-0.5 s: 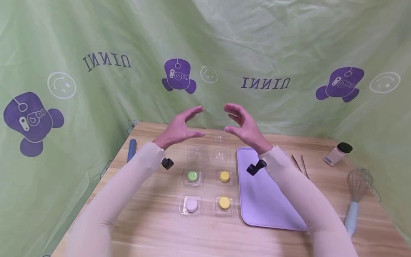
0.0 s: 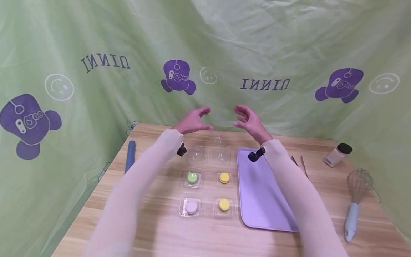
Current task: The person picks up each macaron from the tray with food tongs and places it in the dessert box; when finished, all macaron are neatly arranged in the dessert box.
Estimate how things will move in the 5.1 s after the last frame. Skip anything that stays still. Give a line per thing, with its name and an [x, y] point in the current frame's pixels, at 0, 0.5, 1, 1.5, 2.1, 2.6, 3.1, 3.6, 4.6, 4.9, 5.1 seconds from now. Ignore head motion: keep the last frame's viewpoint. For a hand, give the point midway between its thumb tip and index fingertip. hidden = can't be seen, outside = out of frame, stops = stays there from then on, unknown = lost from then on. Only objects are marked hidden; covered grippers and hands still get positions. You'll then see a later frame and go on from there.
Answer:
clear plastic dome lid: [218, 140] [218, 140] [218, 140] [219, 139] [220, 135] [223, 126] [217, 135] [217, 140] [226, 157] [226, 165] [226, 170]
left hand: [212, 118] [212, 129] [213, 135] [215, 137] [216, 131] [214, 119] [213, 129] [214, 138] [226, 157] [227, 166] [227, 170]
right hand: [236, 115] [232, 130] [228, 136] [225, 137] [226, 132] [227, 126] [224, 133] [226, 138] [230, 156] [232, 166] [231, 172]

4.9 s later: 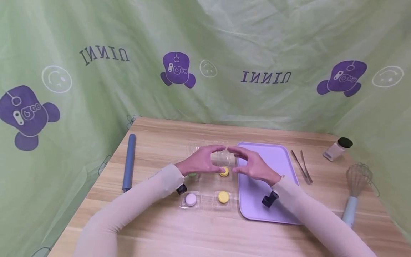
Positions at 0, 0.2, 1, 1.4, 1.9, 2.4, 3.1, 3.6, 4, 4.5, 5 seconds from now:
clear plastic dome lid: [225, 159] [225, 164] [224, 168] stops
left hand: [226, 160] [226, 164] [225, 169] [223, 171] [223, 170] [223, 171] [188, 119] [181, 116] [188, 135] [193, 146] [195, 148]
right hand: [231, 160] [231, 166] [228, 171] [226, 171] [230, 168] [230, 168] [266, 122] [251, 108] [219, 123] [205, 138] [203, 142]

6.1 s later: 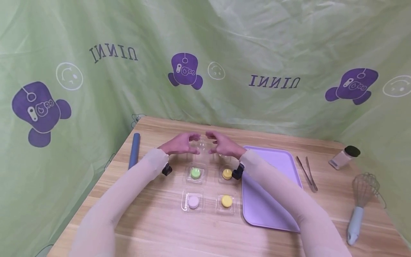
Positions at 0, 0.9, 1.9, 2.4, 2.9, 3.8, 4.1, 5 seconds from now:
clear plastic dome lid: [203, 146] [212, 140] [211, 134] [214, 150] [207, 165] [195, 196] [194, 199] [192, 203]
left hand: [200, 144] [206, 134] [208, 136] [209, 150] [203, 166] [193, 197] [193, 199] [190, 203]
right hand: [207, 143] [222, 137] [225, 130] [220, 148] [212, 167] [200, 198] [199, 199] [196, 205]

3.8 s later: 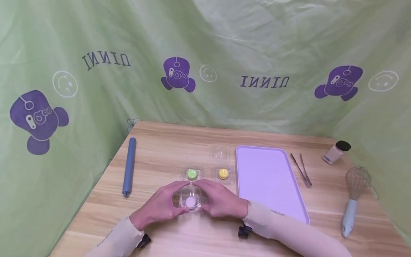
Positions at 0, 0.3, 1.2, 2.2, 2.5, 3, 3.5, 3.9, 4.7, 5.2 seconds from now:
left hand: [189, 198] [189, 199] [186, 204] [184, 203] [183, 202] [182, 198] [188, 153] [200, 136] [214, 141] [217, 147]
right hand: [196, 198] [195, 199] [192, 205] [192, 204] [195, 201] [210, 180] [231, 144] [239, 132] [236, 141] [229, 150]

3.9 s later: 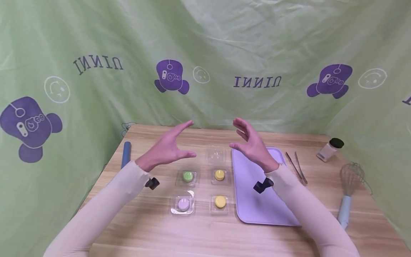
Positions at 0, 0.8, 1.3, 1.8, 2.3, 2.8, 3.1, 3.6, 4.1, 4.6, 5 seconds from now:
clear plastic dome lid: [216, 155] [216, 155] [216, 155] [216, 154] [216, 155] [217, 151] [217, 146] [216, 139] [212, 145] [210, 145] [209, 139]
left hand: [195, 138] [210, 142] [212, 148] [213, 153] [213, 153] [213, 149] [214, 143] [207, 134] [210, 144] [210, 144] [209, 138]
right hand: [233, 133] [231, 141] [225, 150] [222, 152] [221, 152] [221, 149] [223, 145] [230, 133] [223, 144] [222, 148] [229, 133]

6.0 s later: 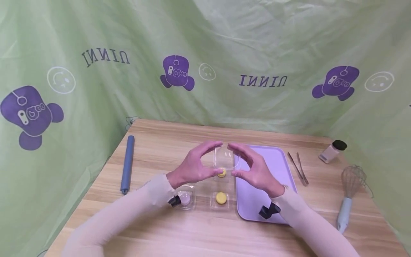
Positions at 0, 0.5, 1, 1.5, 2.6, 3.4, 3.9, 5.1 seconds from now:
clear plastic dome lid: [226, 158] [225, 186] [221, 196] stops
left hand: [222, 159] [221, 186] [218, 197] [217, 198] [215, 200] [217, 202] [216, 202] [217, 193]
right hand: [231, 160] [229, 187] [225, 197] [224, 200] [224, 203] [224, 203] [224, 203] [225, 196]

